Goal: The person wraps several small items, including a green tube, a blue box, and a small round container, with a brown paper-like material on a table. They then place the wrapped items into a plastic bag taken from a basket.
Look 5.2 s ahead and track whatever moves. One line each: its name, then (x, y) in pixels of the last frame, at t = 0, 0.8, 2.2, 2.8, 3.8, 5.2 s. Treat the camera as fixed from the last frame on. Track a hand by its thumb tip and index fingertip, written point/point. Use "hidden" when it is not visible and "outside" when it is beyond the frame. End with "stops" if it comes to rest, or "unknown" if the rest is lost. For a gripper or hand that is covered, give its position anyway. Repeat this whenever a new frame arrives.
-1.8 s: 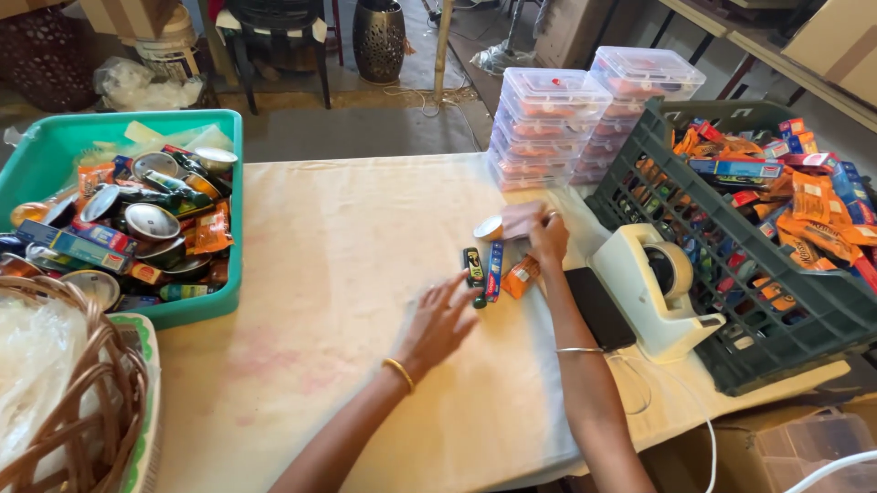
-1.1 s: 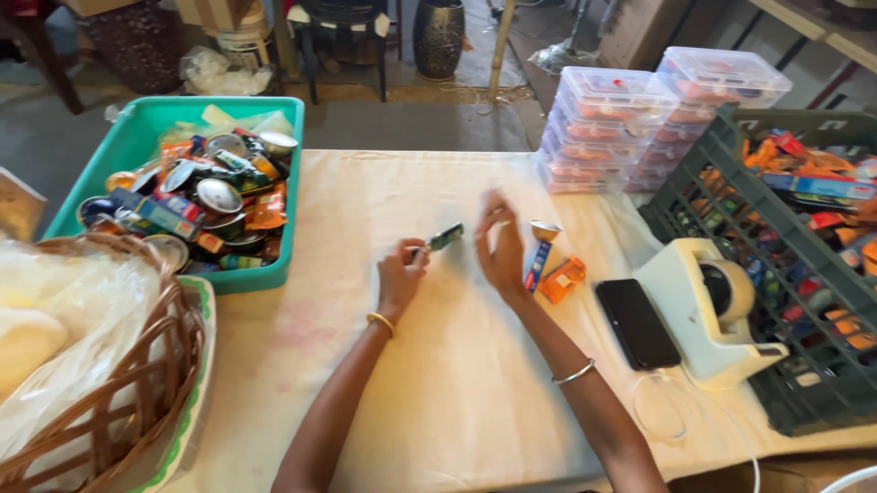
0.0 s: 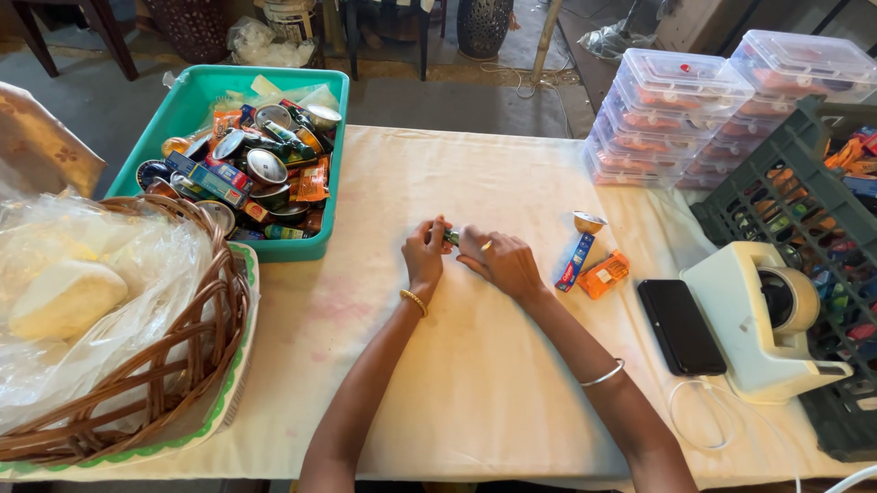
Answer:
folded brown paper-like sheet: (470, 241) (478, 244) (488, 232) (476, 225) (484, 226) (468, 259)
left hand: (442, 217)/(450, 226) (459, 224)/(456, 224) stops
right hand: (459, 258)/(474, 227) (471, 251)/(476, 223) (488, 241)/(491, 217) (488, 247)/(478, 222) (488, 241)/(487, 218) (467, 255)/(476, 240)

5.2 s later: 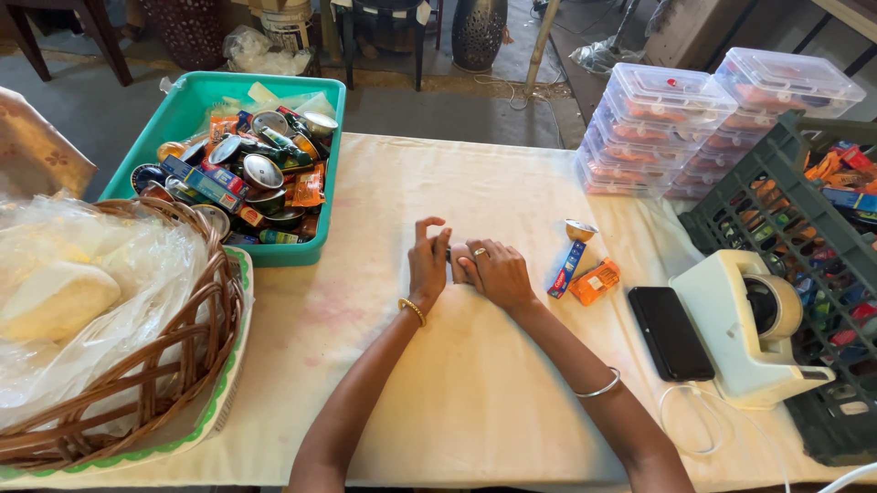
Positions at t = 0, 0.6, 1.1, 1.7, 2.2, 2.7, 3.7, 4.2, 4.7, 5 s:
small dark green bottle-shaped tube: (449, 255) (455, 247) (447, 238) (448, 230) (467, 232) (429, 222) (441, 224) (444, 240) (447, 256) (463, 266)
folded brown paper-like sheet: (462, 264) (476, 257) (474, 257) (475, 245) (479, 254) (457, 259) (463, 265) (468, 266) (467, 262) (482, 273)
left hand: (448, 229)/(441, 225) (448, 225)/(437, 224) (451, 232)/(444, 224) (454, 231)/(459, 231) (465, 244)/(464, 228) (430, 221)/(446, 217) (442, 231)/(445, 223) (461, 243)/(463, 254) (444, 229)/(452, 245) (465, 247)/(466, 251)
right hand: (461, 260)/(470, 246) (480, 245)/(477, 251) (476, 251)/(483, 233) (478, 253)/(480, 224) (479, 249)/(486, 242) (452, 269)/(467, 229) (462, 261)/(469, 234) (469, 256)/(471, 233) (459, 269)/(463, 241) (481, 250)/(486, 267)

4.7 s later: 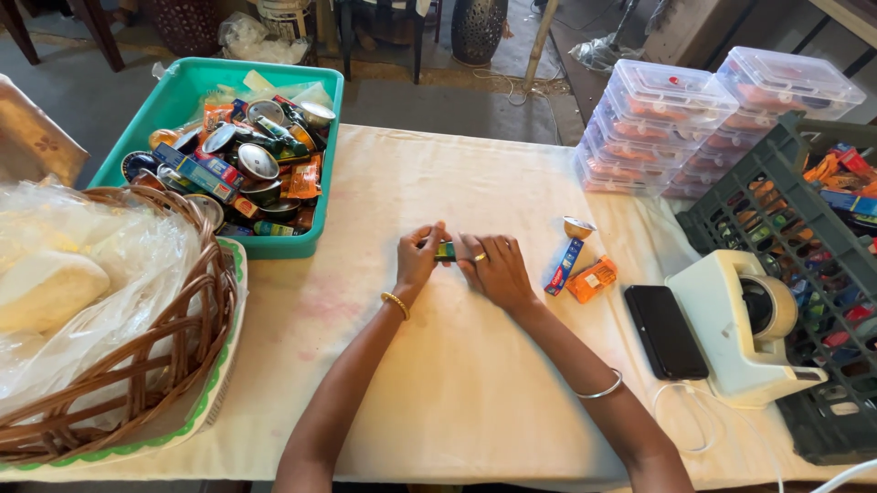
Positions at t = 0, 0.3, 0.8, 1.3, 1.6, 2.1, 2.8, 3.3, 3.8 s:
small dark green bottle-shaped tube: (445, 251) (462, 260) (471, 252) (477, 254) (475, 254) (454, 253) (472, 245) (468, 244) (465, 243)
folded brown paper-like sheet: (466, 256) (481, 267) (495, 258) (495, 260) (496, 254) (465, 252) hidden hidden (482, 242)
left hand: (443, 223)/(451, 239) (465, 241)/(465, 246) (474, 250)/(474, 234) (487, 263)/(479, 241) (479, 264)/(467, 248) (460, 257)/(453, 242) (464, 258)/(455, 213) (453, 252)/(452, 211) (466, 247)/(458, 234)
right hand: (458, 263)/(462, 235) (480, 244)/(485, 262) (499, 233)/(496, 249) (492, 234)/(488, 245) (505, 227)/(501, 232) (466, 256)/(468, 243) (459, 262)/(457, 237) (475, 257)/(468, 232) (486, 247)/(481, 224)

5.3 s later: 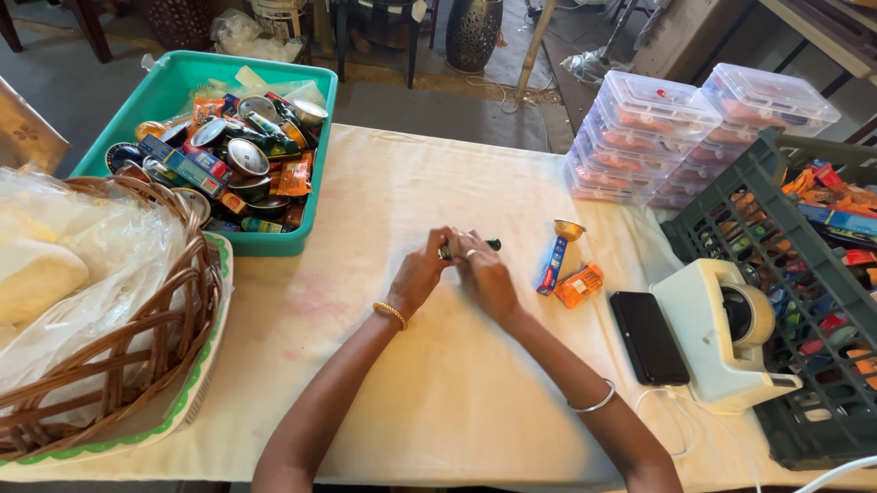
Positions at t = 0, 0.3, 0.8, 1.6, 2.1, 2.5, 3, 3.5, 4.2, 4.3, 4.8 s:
small dark green bottle-shaped tube: (467, 249) (458, 244) (439, 244) (456, 248) (446, 243) (459, 229) (433, 228) (443, 243) (458, 265) (452, 259) (446, 252)
folded brown paper-like sheet: (459, 248) (479, 249) (460, 251) (477, 244) (471, 255) (481, 262) (463, 260) (454, 258) (476, 264) (473, 258) (466, 252)
left hand: (451, 258)/(448, 232) (450, 254)/(439, 217) (438, 234)/(432, 231) (454, 250)/(443, 235) (437, 238)/(435, 227) (445, 235)/(438, 219) (433, 233)/(445, 229) (447, 244)/(445, 266) (453, 250)/(451, 238) (437, 236)/(436, 229) (433, 231)/(438, 232)
right hand: (457, 256)/(452, 244) (477, 262)/(479, 249) (468, 258)/(466, 231) (482, 245)/(482, 242) (468, 257)/(471, 237) (481, 241)/(482, 237) (457, 257)/(461, 246) (454, 260)/(454, 227) (480, 242)/(472, 260) (485, 240)/(481, 247) (461, 256)/(465, 225)

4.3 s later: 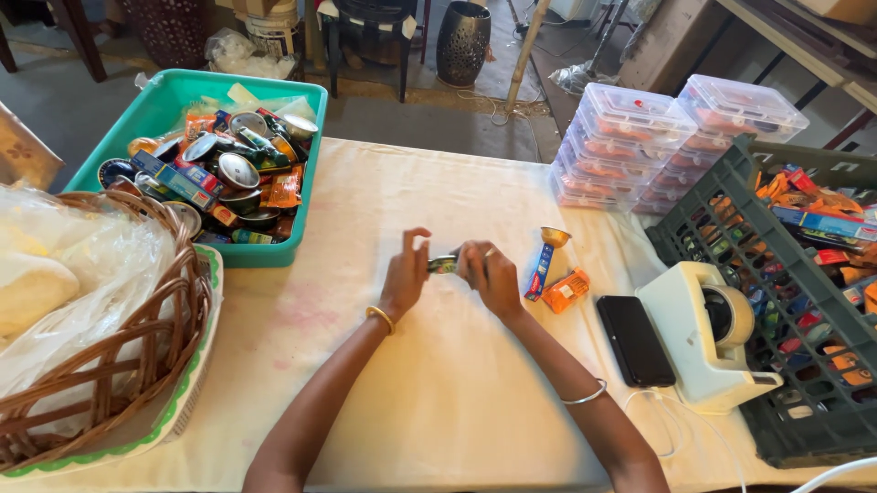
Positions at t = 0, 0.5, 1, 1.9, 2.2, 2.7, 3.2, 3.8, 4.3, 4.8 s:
folded brown paper-like sheet: (465, 263) (457, 257) (465, 262) (482, 249) (451, 269) (473, 255) (476, 255) (467, 256) (456, 264) (445, 267)
left hand: (428, 243)/(428, 235) (425, 238)/(430, 238) (424, 242)/(430, 241) (437, 260)/(436, 245) (442, 273)/(439, 241) (434, 265)/(436, 248) (435, 253)/(432, 256) (434, 252)/(433, 257) (439, 263)/(440, 247) (441, 249)/(427, 262)
right hand: (476, 245)/(472, 252) (452, 261)/(455, 230) (478, 247)/(463, 246) (492, 239)/(477, 233) (451, 270)/(446, 249) (474, 262)/(467, 235) (480, 266)/(469, 247) (471, 259)/(465, 240) (457, 265)/(452, 250) (447, 276)/(447, 257)

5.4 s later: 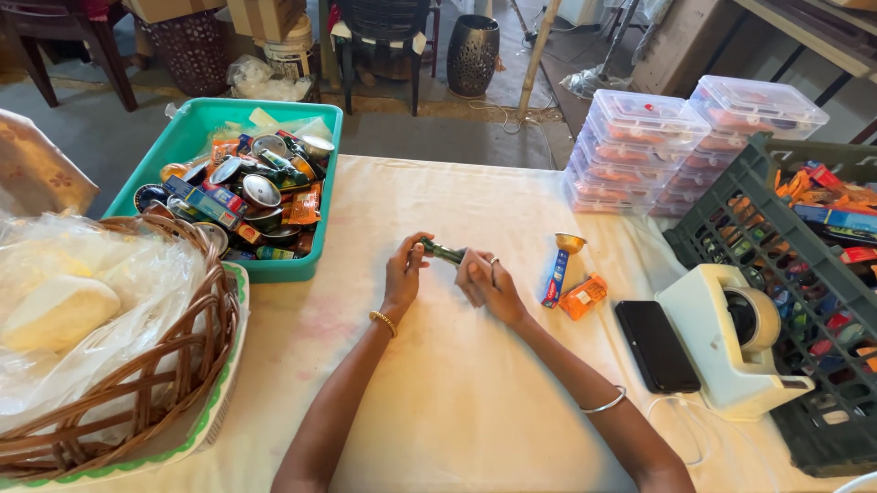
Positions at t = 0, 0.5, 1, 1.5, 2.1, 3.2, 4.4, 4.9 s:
small dark green bottle-shaped tube: (443, 252) (459, 239) (424, 240) (481, 260) (476, 259) (481, 284) (480, 252) (466, 269)
folded brown paper-like sheet: (469, 277) (482, 267) (477, 261) (479, 291) (477, 287) (479, 270) (470, 286) (482, 269)
left hand: (421, 241)/(431, 237) (454, 262)/(455, 254) (433, 248)/(432, 242) (468, 296)/(470, 270) (467, 271)/(465, 267) (476, 295)/(465, 283) (466, 287)/(470, 260) (454, 265)/(451, 247)
right hand: (471, 268)/(467, 260) (487, 256)/(489, 239) (480, 257)/(479, 250) (495, 258)/(473, 249) (500, 250)/(472, 257) (486, 257)/(477, 272) (475, 257)/(472, 248) (458, 279)/(465, 272)

